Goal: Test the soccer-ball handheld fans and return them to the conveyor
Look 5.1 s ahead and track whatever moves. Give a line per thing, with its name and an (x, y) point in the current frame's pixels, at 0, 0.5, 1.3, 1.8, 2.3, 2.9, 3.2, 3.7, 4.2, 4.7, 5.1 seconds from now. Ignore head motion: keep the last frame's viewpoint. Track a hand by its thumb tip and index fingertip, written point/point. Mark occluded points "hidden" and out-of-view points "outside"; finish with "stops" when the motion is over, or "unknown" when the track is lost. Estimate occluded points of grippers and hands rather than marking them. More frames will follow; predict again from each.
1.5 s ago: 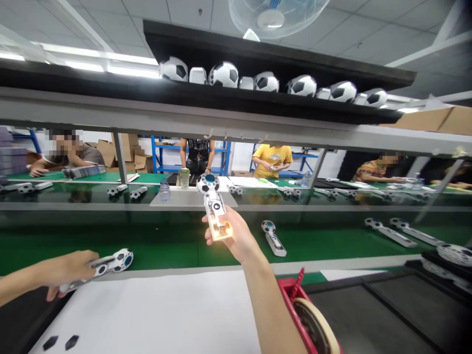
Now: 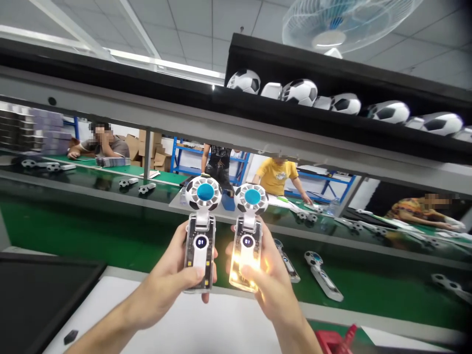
soccer-ball handheld fan: (247, 239) (246, 242) (252, 243) (345, 295) (254, 255) (229, 244) (226, 248) (234, 248) (241, 254) (248, 255) (253, 255)
soccer-ball handheld fan: hidden hidden hidden (126, 247) (156, 245) (168, 244) (173, 247) (182, 259) (198, 265) stops
left hand: (206, 265)/(204, 229) (203, 258)/(205, 236) (199, 239)/(192, 237) (155, 235)/(153, 242) unknown
right hand: (240, 260)/(250, 216) (240, 255)/(246, 220) (254, 241)/(250, 230) (279, 275)/(289, 272) unknown

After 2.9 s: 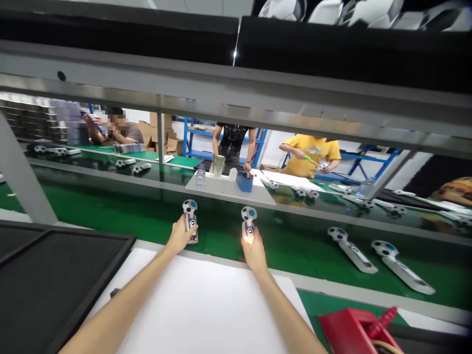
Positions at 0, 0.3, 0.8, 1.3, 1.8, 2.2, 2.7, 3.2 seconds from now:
soccer-ball handheld fan: (249, 224) (246, 228) (254, 229) (262, 235) (268, 235) (274, 236) (281, 236) (289, 237)
soccer-ball handheld fan: (191, 221) (197, 224) (207, 236) (225, 242) stops
left hand: (195, 225)/(190, 217) (196, 229)/(193, 219) (202, 235)/(201, 222) (203, 235)/(200, 230) (201, 235)/(197, 235) stops
right hand: (242, 235)/(247, 227) (240, 240)/(244, 231) (248, 241)/(255, 237) (261, 247)/(266, 241) (269, 249)/(275, 243) (275, 253)/(282, 245) stops

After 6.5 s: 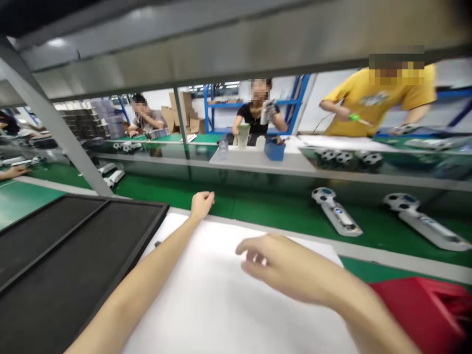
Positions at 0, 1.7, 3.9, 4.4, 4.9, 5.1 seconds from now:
soccer-ball handheld fan: (114, 178) (114, 178) hidden hidden (229, 218) (235, 218)
soccer-ball handheld fan: (106, 169) (106, 169) (106, 169) (136, 174) (174, 180) (192, 185)
left hand: (215, 194)/(213, 195) (77, 331)/(91, 298) (190, 188)/(191, 185) (143, 179)/(138, 176) (180, 169)/(175, 162) (199, 178)/(196, 173)

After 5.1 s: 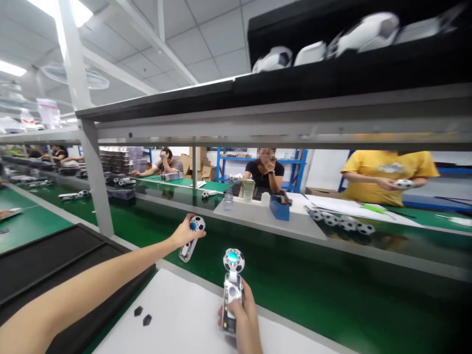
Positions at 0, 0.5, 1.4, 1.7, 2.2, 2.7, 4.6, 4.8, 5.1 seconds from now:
soccer-ball handheld fan: (232, 289) (290, 337) (264, 253) (261, 258) (255, 258) (257, 257) hidden (341, 296) (297, 292)
soccer-ball handheld fan: (192, 238) (223, 232) hidden hidden hidden hidden hidden hidden (200, 235)
left hand: (200, 230)/(198, 224) (221, 232)/(221, 233) (224, 266)/(231, 240) (229, 275)/(227, 227) (237, 284)/(234, 228) (234, 273)/(232, 228) unknown
right hand: (229, 292)/(238, 276) (240, 287)/(249, 270) (279, 287)/(287, 236) (279, 297)/(297, 239) (269, 300)/(292, 234) (277, 287)/(292, 237) unknown

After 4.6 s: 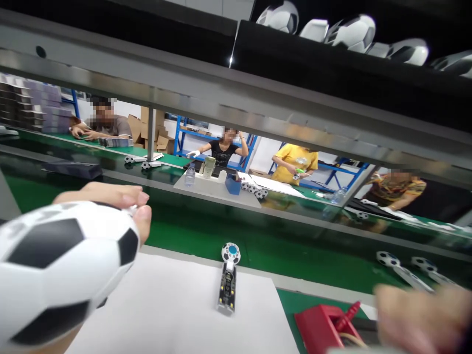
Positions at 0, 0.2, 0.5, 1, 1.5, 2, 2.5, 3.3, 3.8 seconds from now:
soccer-ball handheld fan: hidden (309, 245) (260, 246) (259, 240) (280, 253) stops
soccer-ball handheld fan: hidden hidden (172, 209) (173, 222) (176, 225) (189, 232) stops
soccer-ball fan with exposed circuit board: (229, 278) (229, 278) (229, 278) (229, 278) (227, 276) (218, 260) (190, 219) (164, 238) (149, 232)

